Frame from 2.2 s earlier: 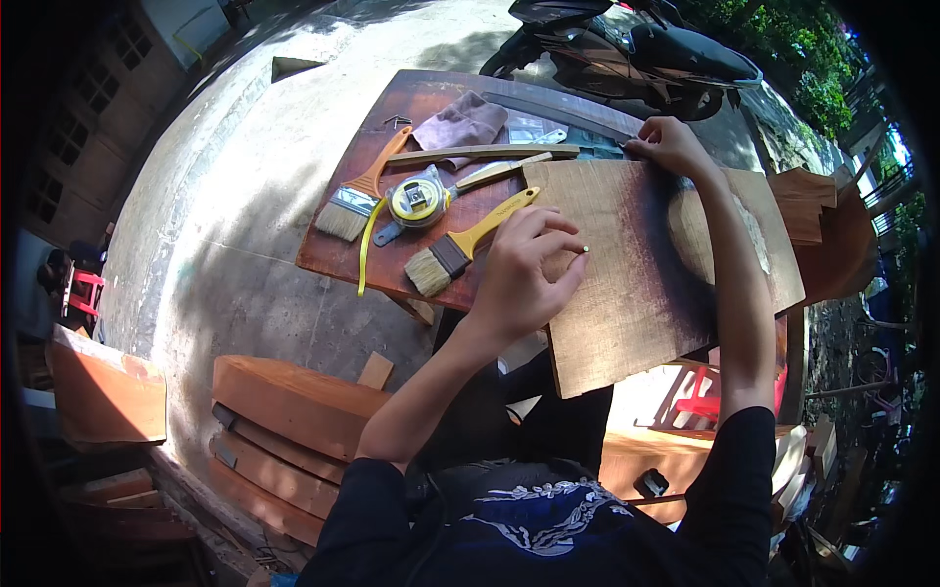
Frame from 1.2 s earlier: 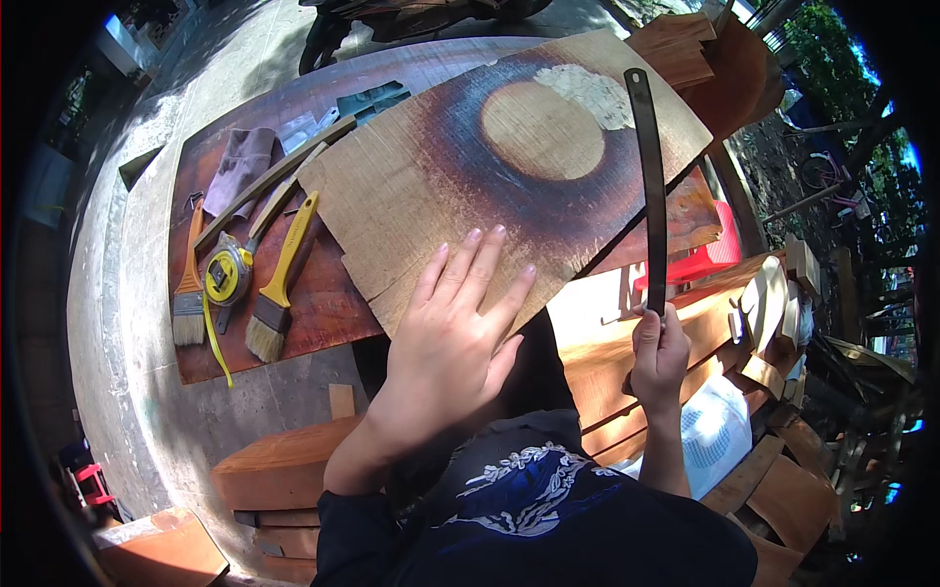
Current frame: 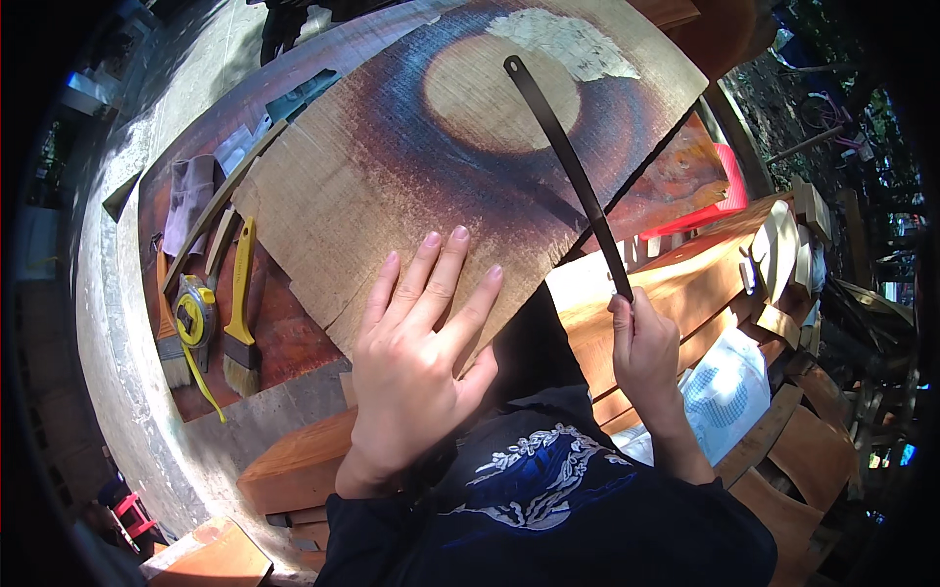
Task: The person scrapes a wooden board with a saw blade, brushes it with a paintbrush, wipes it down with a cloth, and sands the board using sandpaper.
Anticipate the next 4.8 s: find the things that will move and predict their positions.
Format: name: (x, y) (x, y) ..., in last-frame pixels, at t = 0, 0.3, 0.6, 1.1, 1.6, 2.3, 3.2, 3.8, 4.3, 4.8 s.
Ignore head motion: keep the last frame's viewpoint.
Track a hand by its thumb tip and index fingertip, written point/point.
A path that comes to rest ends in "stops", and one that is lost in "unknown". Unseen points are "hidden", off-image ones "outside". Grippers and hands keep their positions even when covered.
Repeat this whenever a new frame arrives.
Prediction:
dark hacksaw blade: (580, 183) (578, 159) (578, 139) (601, 193) (575, 168) (563, 184) (569, 207) (548, 176) (566, 191) (550, 170)
wooden board with dark ring stain: (470, 154) (463, 152) (455, 156) (452, 148) (467, 139) (476, 144) (481, 153) (476, 147) (468, 150) (466, 150)
left hand: (476, 343)/(496, 274) (477, 338)/(498, 268) (485, 332)/(505, 263) (491, 341)/(504, 272) (479, 340)/(495, 272) (466, 332)/(487, 259) (466, 362)/(495, 295) (471, 345)/(520, 278) (473, 339)/(525, 275) (471, 345)/(524, 285)
right hand: (617, 297)/(619, 306) (611, 278)/(613, 289) (606, 257)/(614, 270) (613, 303)/(615, 305) (602, 292)/(607, 300) (603, 289)/(614, 302) (607, 315)/(615, 321) (599, 281)/(611, 295) (607, 296)/(619, 311) (596, 281)/(606, 294)

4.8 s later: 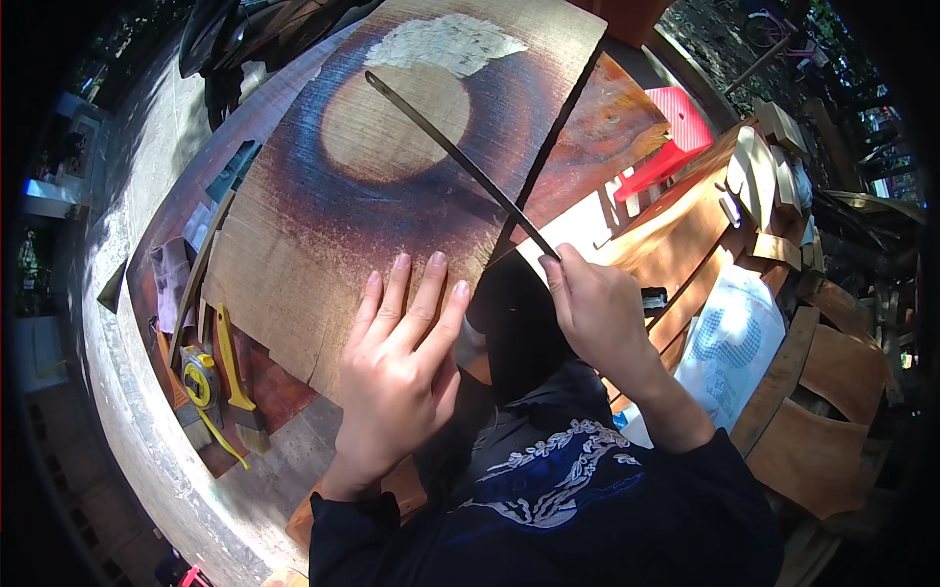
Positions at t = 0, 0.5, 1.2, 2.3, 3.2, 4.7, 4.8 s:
dark hacksaw blade: (476, 173) (487, 185) (479, 177) (485, 181) (474, 162) (495, 178) (492, 180)

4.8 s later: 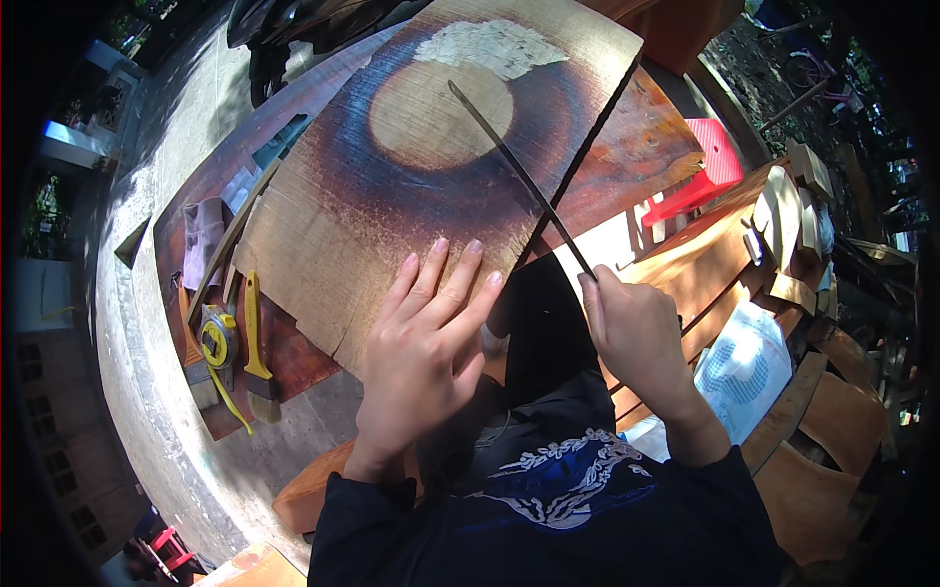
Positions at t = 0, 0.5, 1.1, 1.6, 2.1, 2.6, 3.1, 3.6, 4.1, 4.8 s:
dark hacksaw blade: (530, 185) (528, 185) (530, 183) (564, 178) (525, 178) (529, 179) (510, 160) (529, 175) (519, 166) (529, 185)
right hand: (581, 281)/(598, 296) (570, 273)/(585, 286) (573, 276)/(587, 289) (605, 283)/(611, 299) (582, 267)/(593, 284) (577, 273)/(588, 286) (564, 259)/(577, 274) (571, 269)/(583, 285) (564, 264)/(578, 276) (568, 276)/(584, 291)

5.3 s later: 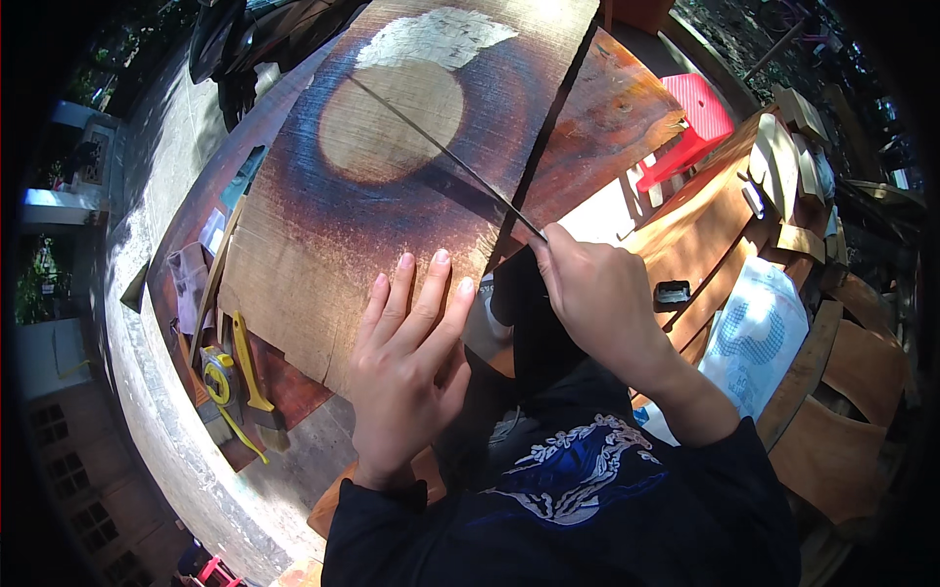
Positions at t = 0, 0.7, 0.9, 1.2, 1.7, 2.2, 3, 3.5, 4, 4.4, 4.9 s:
dark hacksaw blade: (463, 166) (467, 162) (495, 184) (492, 179) (466, 157) (496, 179) (476, 159) (484, 181) (470, 164) (468, 164) (490, 169)
wooden board with dark ring stain: (383, 182) (382, 186) (384, 187) (381, 191) (374, 188) (377, 188) (367, 189) stops
left hand: (449, 351)/(470, 286) (453, 353)/(469, 286) (451, 355)/(472, 288) (456, 349)/(470, 285) (457, 349)/(474, 281) (459, 347)/(469, 281) stops
right hand: (538, 259)/(562, 271) (541, 253)/(564, 265) (558, 283)/(580, 294) (552, 270)/(575, 284) (537, 241)/(562, 253) (553, 275)/(574, 287) (551, 241)/(576, 255) (553, 264)/(576, 278) (543, 251)/(566, 264) (539, 253)/(560, 267) (541, 272)/(558, 287)

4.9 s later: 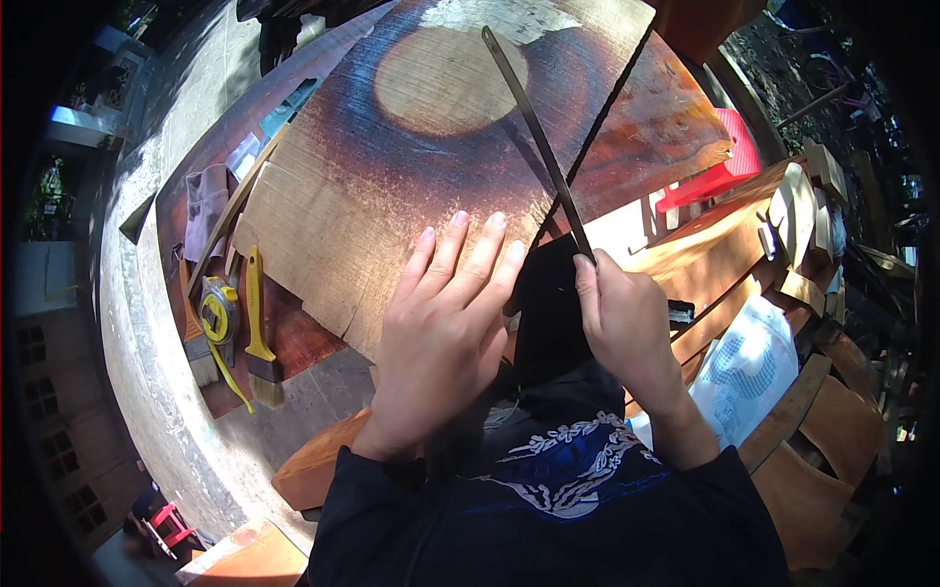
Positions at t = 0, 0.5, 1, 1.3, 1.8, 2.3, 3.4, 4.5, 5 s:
dark hacksaw blade: (545, 150) (543, 163) (556, 156) (551, 155) (553, 148) (531, 135) (536, 145) (543, 154) (532, 134)
right hand: (578, 259)/(588, 278) (585, 263)/(594, 284) (605, 251)/(615, 275) (602, 251)/(606, 268) (586, 256)/(594, 271) (587, 247)/(599, 263) (583, 241)/(597, 258) (590, 255)/(602, 272) (584, 230)/(597, 251)

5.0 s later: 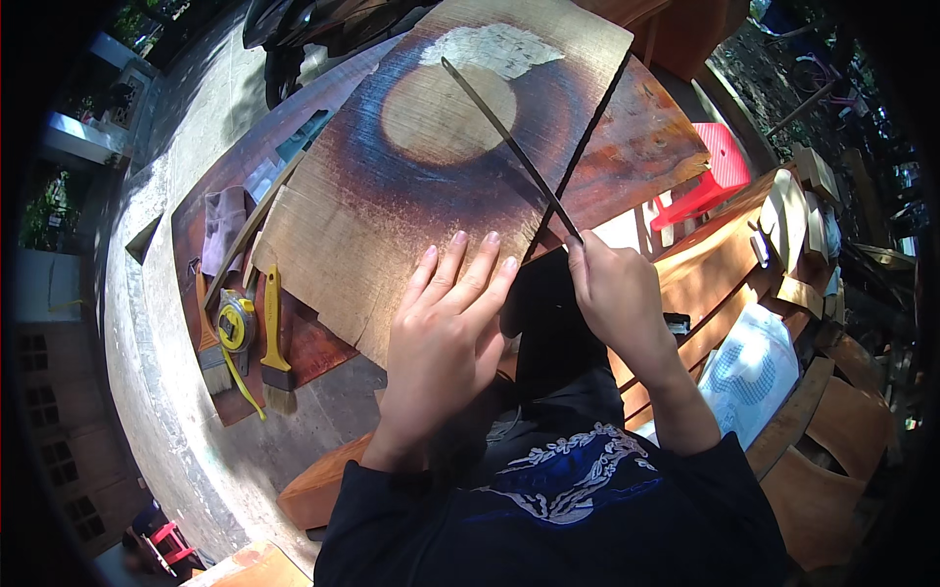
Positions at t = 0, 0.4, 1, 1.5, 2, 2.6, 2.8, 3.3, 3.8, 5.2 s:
dark hacksaw blade: (524, 161) (536, 181) (539, 180) (524, 160) (536, 178) (534, 167) (534, 181) (536, 182) (531, 171) (473, 163)
left hand: (492, 325)/(515, 260) (488, 327)/(510, 261) (492, 331)/(515, 264) (492, 325)/(515, 260) (489, 324)/(510, 261) (490, 313)/(513, 251) (491, 320)/(514, 258) (489, 323)/(514, 260) (491, 318)/(515, 252) (517, 313)/(500, 249)
right hand: (574, 248)/(587, 266) (578, 272)/(589, 287) (583, 271)/(595, 287) (571, 245)/(585, 259) (577, 274)/(592, 287) (577, 254)/(590, 269) (579, 256)/(593, 273) (580, 270)/(593, 284) (576, 255)/(590, 273) (558, 264)/(564, 267)

